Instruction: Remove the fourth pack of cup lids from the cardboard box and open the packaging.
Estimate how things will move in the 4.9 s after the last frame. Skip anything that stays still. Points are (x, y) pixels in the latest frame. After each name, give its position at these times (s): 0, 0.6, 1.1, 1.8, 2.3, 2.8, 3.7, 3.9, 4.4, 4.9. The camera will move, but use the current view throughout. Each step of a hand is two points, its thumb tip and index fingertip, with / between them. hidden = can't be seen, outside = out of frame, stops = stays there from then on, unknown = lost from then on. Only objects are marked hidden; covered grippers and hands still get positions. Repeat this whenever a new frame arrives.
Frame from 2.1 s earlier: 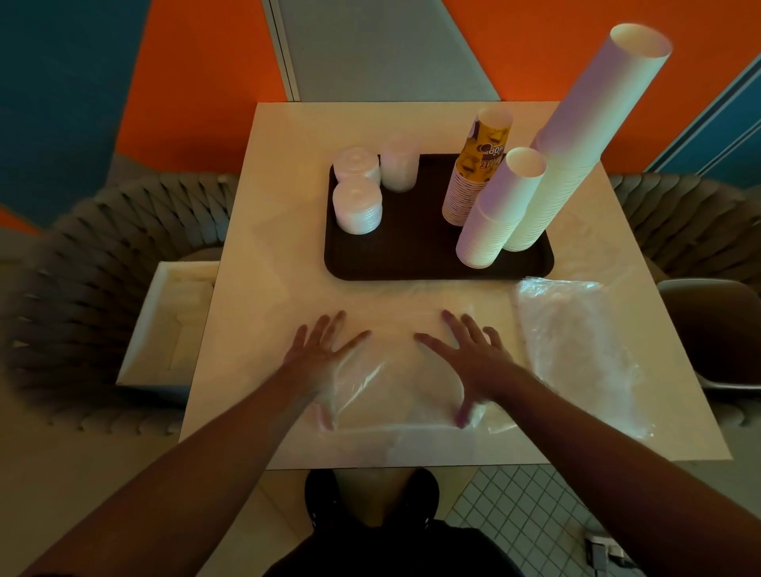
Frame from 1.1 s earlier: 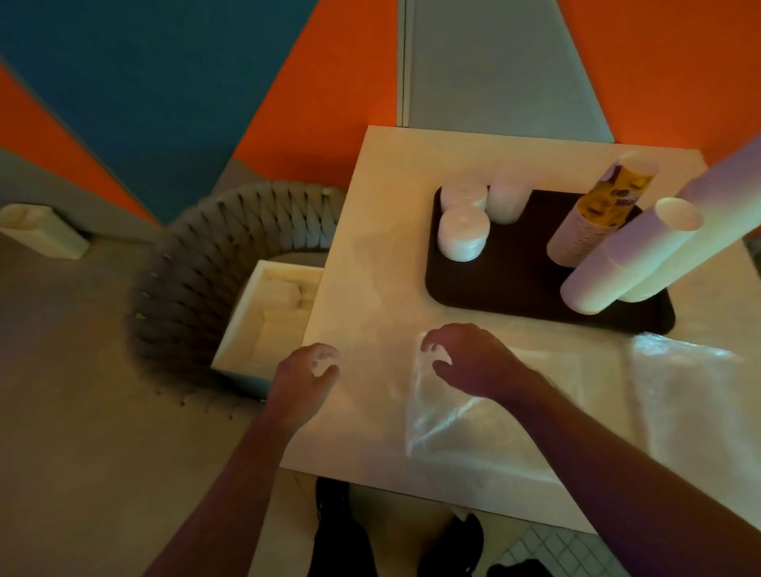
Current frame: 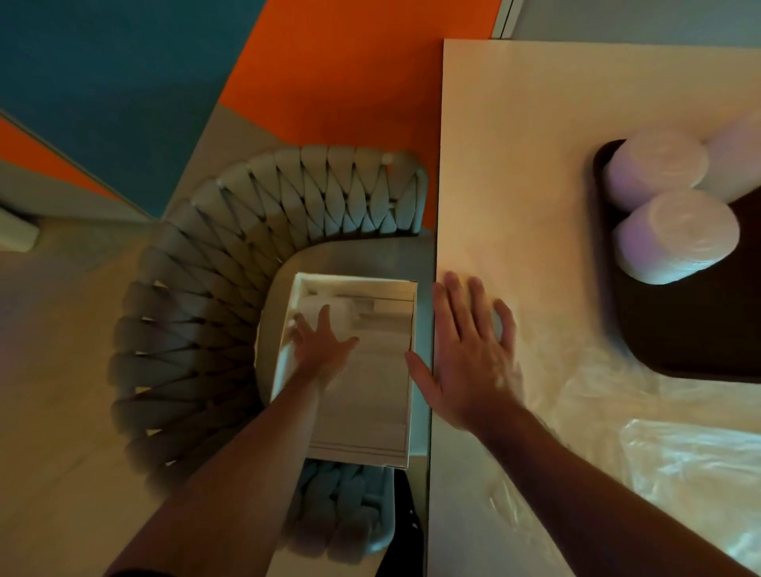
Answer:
pack of cup lids in clear plastic wrap: (333, 315) (342, 315) (345, 306) (546, 475) hidden hidden hidden hidden hidden hidden
left hand: (356, 337)/(324, 304) (363, 327)/(337, 291) (365, 312)/(330, 283) outside/(442, 394) unknown
right hand: (411, 352)/(446, 289) (419, 356)/(444, 286) (420, 357)/(443, 287) outside/(470, 448) unknown

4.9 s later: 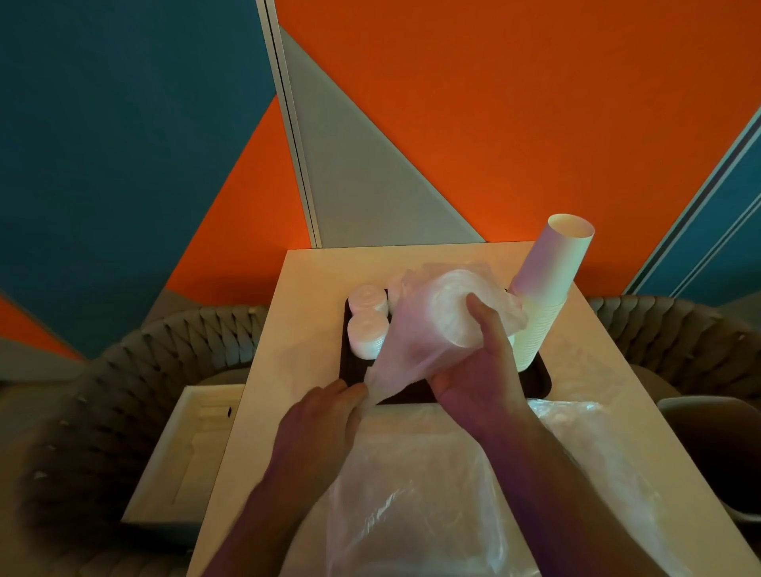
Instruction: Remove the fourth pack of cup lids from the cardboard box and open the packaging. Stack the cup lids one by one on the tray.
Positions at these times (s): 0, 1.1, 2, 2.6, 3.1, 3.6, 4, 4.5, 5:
pack of cup lids in clear plastic wrap: (440, 321) (393, 347) (371, 343) (368, 368) (333, 371) (300, 378) (292, 384) (261, 377) (242, 379)
translucent cup lid: hidden hidden hidden hidden (364, 360) (405, 360) (396, 374) (392, 373) (387, 371)
translucent cup lid: hidden hidden hidden hidden hidden hidden hidden (271, 379) (282, 365)
left hand: (365, 401)/(368, 396) (395, 334)/(373, 305) (347, 324)/(363, 315) (380, 363)/(344, 329) (354, 356)/(325, 335) (298, 360)/(278, 344) (286, 373)/(273, 347) (265, 372)/(264, 338) (246, 372)/(250, 340)
right hand: (461, 296)/(428, 289) (401, 330)/(400, 323) (423, 376)/(424, 375) (399, 353)/(397, 350) (376, 358)/(375, 349) (409, 367)/(400, 354) (391, 374)/(395, 354) (294, 354)/(290, 346) (303, 344)/(302, 347)

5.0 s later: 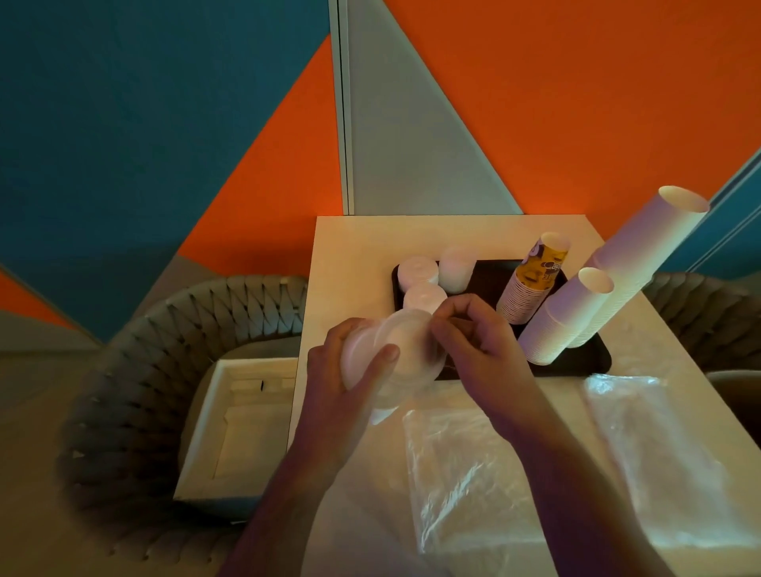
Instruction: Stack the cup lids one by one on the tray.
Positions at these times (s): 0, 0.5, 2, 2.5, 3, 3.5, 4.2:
pack of cup lids in clear plastic wrap: (376, 362) (400, 359) (411, 360) (417, 351) (419, 344) (399, 360) (405, 365)
translucent cup lid: (410, 345) (490, 310) (466, 342) hidden hidden hidden hidden
translucent cup lid: hidden hidden hidden (424, 353) (453, 317) (461, 341) (472, 340)
left hand: (393, 354)/(368, 317) (412, 349)/(389, 316) (421, 348)/(394, 321) (428, 343)/(409, 314) (440, 336)/(413, 309) (410, 351)/(385, 323) (410, 361)/(389, 327)
right hand: (433, 322)/(433, 326) (499, 314)/(483, 300) (454, 331)/(450, 327) (443, 329)/(445, 328) (458, 313)/(451, 311) (469, 347)/(460, 337) (461, 318)/(456, 310)

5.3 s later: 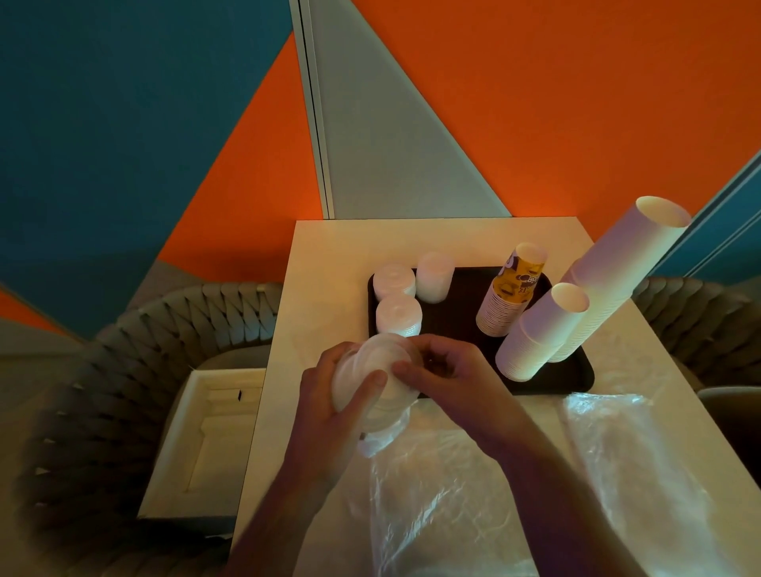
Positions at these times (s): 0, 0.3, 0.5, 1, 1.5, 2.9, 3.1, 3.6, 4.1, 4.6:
pack of cup lids in clear plastic wrap: (366, 388) (363, 388) (356, 393) (343, 398) (356, 396) (374, 379) (364, 385) (352, 388) (374, 387) (385, 401)
translucent cup lid: (388, 370) (449, 326) (444, 330) (433, 367) (436, 365) (436, 365) (436, 365) hidden hidden hidden
translucent cup lid: hidden hidden hidden hidden hidden (450, 318) (443, 337) (437, 366) hidden hidden
left hand: (384, 376)/(361, 342) (372, 375)/(358, 343) (364, 384)/(350, 351) (352, 384)/(339, 358) (358, 389)/(345, 350) (379, 369)/(369, 338) (371, 369)/(356, 343) (356, 378)/(341, 346) (380, 374)/(345, 333) (393, 394)/(383, 337)
right hand: (396, 364)/(392, 351) (452, 323)/(449, 317) (450, 337)/(439, 319) (427, 389)/(430, 368) (422, 345)/(416, 341) (457, 320)/(448, 315) (454, 346)/(443, 332) (437, 393)/(434, 367) (396, 357)/(394, 352) (402, 366)/(384, 363)

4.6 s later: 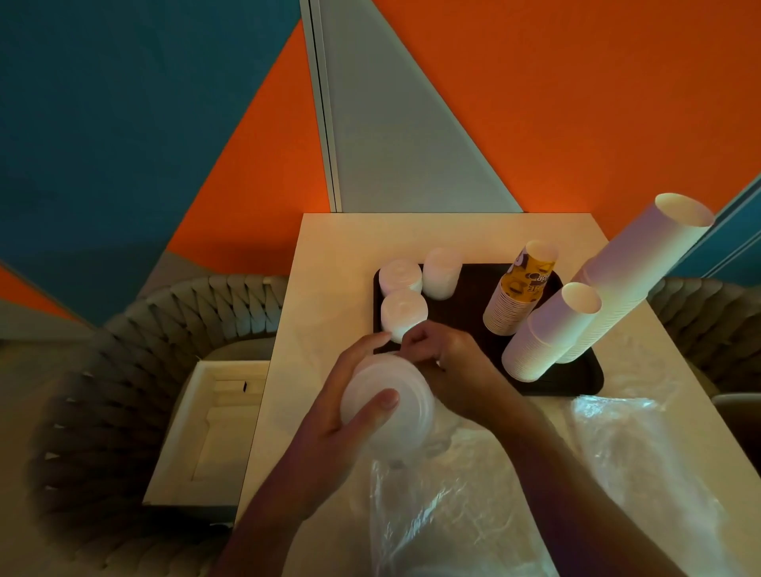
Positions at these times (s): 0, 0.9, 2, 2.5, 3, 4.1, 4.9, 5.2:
pack of cup lids in clear plastic wrap: (385, 401) (373, 389) (349, 394) (355, 396) (373, 394) (358, 388) (359, 390) (363, 392)
translucent cup lid: hidden (386, 382) (442, 363) (440, 365) (440, 365) (440, 365) hidden hidden
translucent cup lid: hidden hidden hidden hidden hidden (452, 327) (443, 364) hidden
left hand: (393, 395)/(384, 336) (379, 376)/(352, 337) (354, 380)/(336, 348) (355, 385)/(335, 350) (373, 383)/(359, 349) (359, 378)/(341, 344) (365, 382)/(341, 344) (370, 383)/(343, 349)
right hand: (404, 364)/(387, 361) (408, 356)/(411, 359) (437, 393)/(438, 365) (425, 349)/(421, 341) (399, 370)/(398, 365) (458, 334)/(446, 318) (441, 370)/(438, 347) (413, 354)/(408, 346)

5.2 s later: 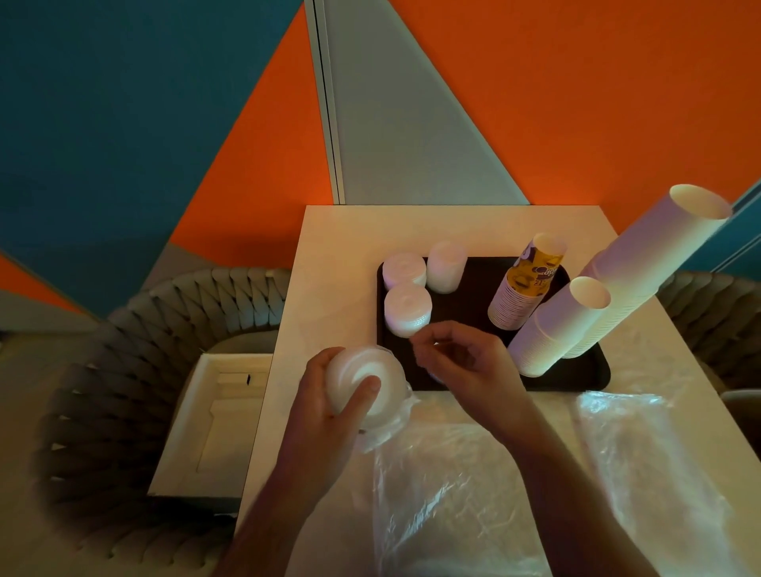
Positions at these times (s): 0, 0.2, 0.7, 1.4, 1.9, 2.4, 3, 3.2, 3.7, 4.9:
pack of cup lids in clear plastic wrap: (366, 388) (372, 390) (385, 392) (367, 383) (357, 386) (360, 394) (379, 400) (378, 398) (375, 400) (350, 400)
translucent cup lid: hidden hidden (407, 400) (456, 305) (443, 352) (445, 351) (445, 351) (445, 351) (445, 351) hidden
translucent cup lid: hidden hidden hidden hidden hidden hidden hidden (385, 394) (400, 386) (443, 355)
left hand: (373, 378)/(346, 344) (381, 381)/(353, 346) (390, 388)/(390, 348) (374, 381)/(365, 340) (362, 383)/(352, 345) (372, 388)/(360, 354) (389, 391)/(378, 356) (387, 387)/(369, 348) (396, 395)/(372, 350) (362, 397)/(345, 358)
right hand: (417, 350)/(412, 341) (405, 367)/(403, 356) (415, 360)/(412, 359) (466, 322)/(453, 304) (444, 384)/(445, 359) (438, 355)/(431, 343) (400, 370)/(397, 368) (405, 363)/(401, 368) (397, 380)/(389, 373) (436, 377)/(441, 345)

